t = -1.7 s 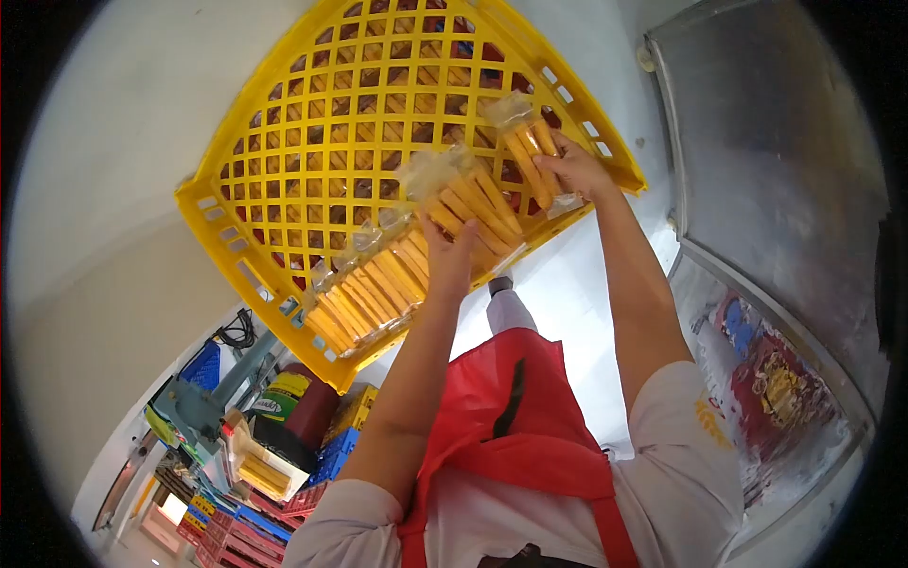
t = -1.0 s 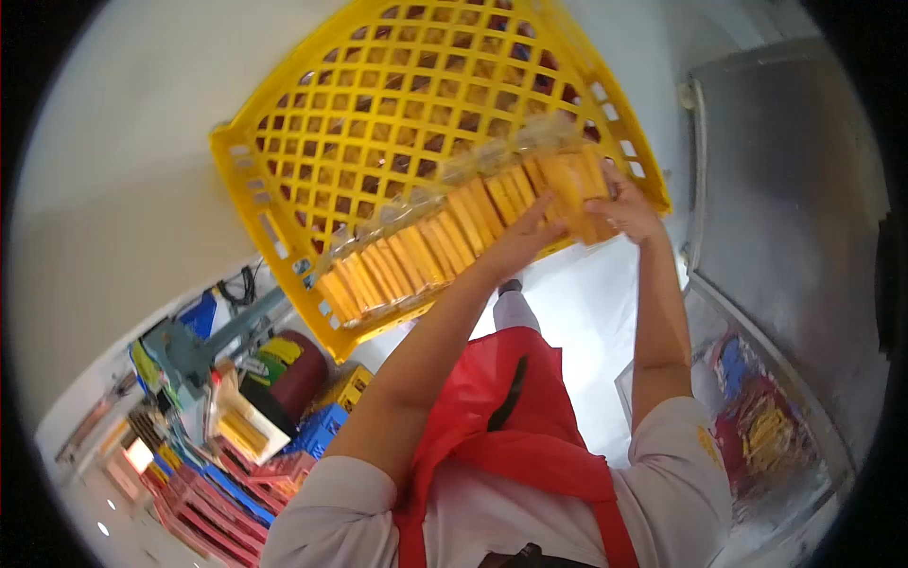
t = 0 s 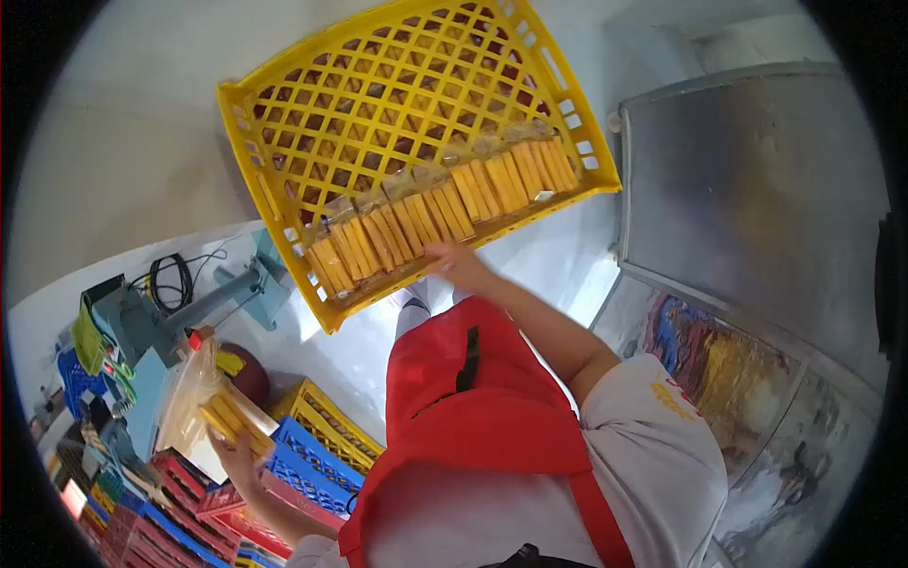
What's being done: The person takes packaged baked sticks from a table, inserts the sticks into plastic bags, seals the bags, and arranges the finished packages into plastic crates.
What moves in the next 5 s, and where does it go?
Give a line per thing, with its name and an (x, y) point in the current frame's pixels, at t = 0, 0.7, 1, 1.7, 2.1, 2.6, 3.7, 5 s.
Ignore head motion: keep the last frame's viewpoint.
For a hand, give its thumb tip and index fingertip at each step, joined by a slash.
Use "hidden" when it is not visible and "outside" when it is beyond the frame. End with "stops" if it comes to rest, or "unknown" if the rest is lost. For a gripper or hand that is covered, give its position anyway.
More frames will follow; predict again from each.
clear pack of baked sticks: (234, 420) (565, 156) (580, 145) (591, 146) (583, 145) (576, 144) (562, 165) (562, 165)
left hand: (243, 432)/(209, 421) (553, 256)/(533, 214) (510, 298)/(489, 279) (560, 141)/(554, 130) (554, 138)/(536, 138) (540, 138)/(534, 138) (402, 419)/(407, 422) (298, 541)/(288, 542)
right hand: (424, 275)/(419, 250) (568, 176)/(588, 135) (577, 160)/(584, 136) (590, 169)/(599, 143) (580, 161)/(586, 138) (577, 161)/(576, 139) (574, 217)/(564, 208) (289, 516)/(282, 511)

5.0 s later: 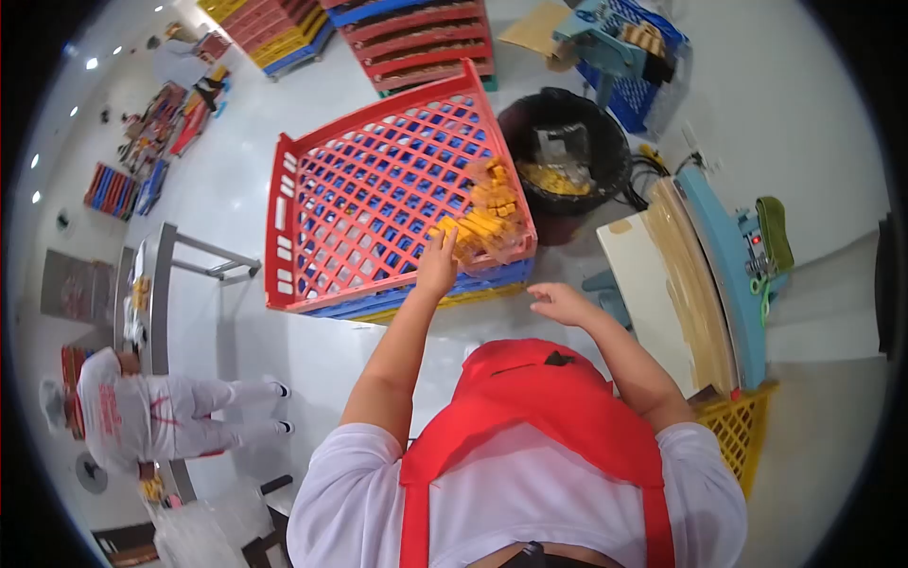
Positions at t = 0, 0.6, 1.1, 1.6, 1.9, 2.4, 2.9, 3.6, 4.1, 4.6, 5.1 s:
clear bag of baked sticks: (461, 236) (467, 223) (537, 171) (719, 266) (732, 277) (719, 267) (714, 236) (695, 286) (689, 288) (673, 291) (656, 287)
left hand: (455, 254)/(457, 236) (446, 240)/(453, 235) (485, 111)/(493, 99) (700, 276)/(716, 211) (734, 283)/(735, 236) (720, 226)/(739, 245) (708, 230)/(718, 192) (697, 259)/(701, 264) (701, 253)/(703, 250) (690, 262)/(697, 267) (676, 260)/(675, 258)
right hand: (533, 310)/(530, 290) (529, 270)/(536, 257) (574, 214)/(529, 211) (743, 324)/(705, 288) (724, 337)/(730, 290) (730, 212)/(709, 213) (721, 254)/(731, 227) (712, 287)/(711, 283) (719, 277)/(725, 274) (695, 272)/(697, 264) (686, 275)/(682, 276)

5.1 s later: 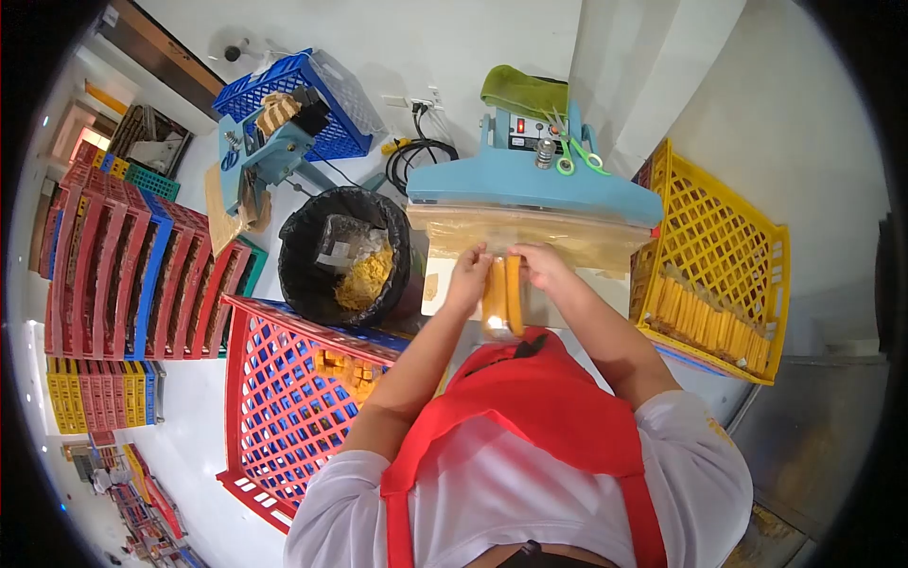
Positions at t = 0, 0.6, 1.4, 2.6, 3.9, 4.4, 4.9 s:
clear bag of baked sticks: (502, 294) (447, 249) (437, 253) stops
clear bag of baked sticks: hidden hidden (349, 377) (302, 342) (447, 300) (525, 341) (522, 291)
left hand: (488, 254)/(487, 246) (427, 239)/(439, 240) (308, 326)/(315, 319) (229, 345)/(237, 338) (453, 290)/(415, 237) (538, 385)/(499, 275) (490, 271)/(521, 259)
right hand: (510, 243)/(509, 247) (451, 240)/(459, 218) (507, 252)/(501, 259) (441, 282)/(425, 292) (519, 293)/(489, 244) (562, 360)/(536, 286) (507, 226)/(484, 241)

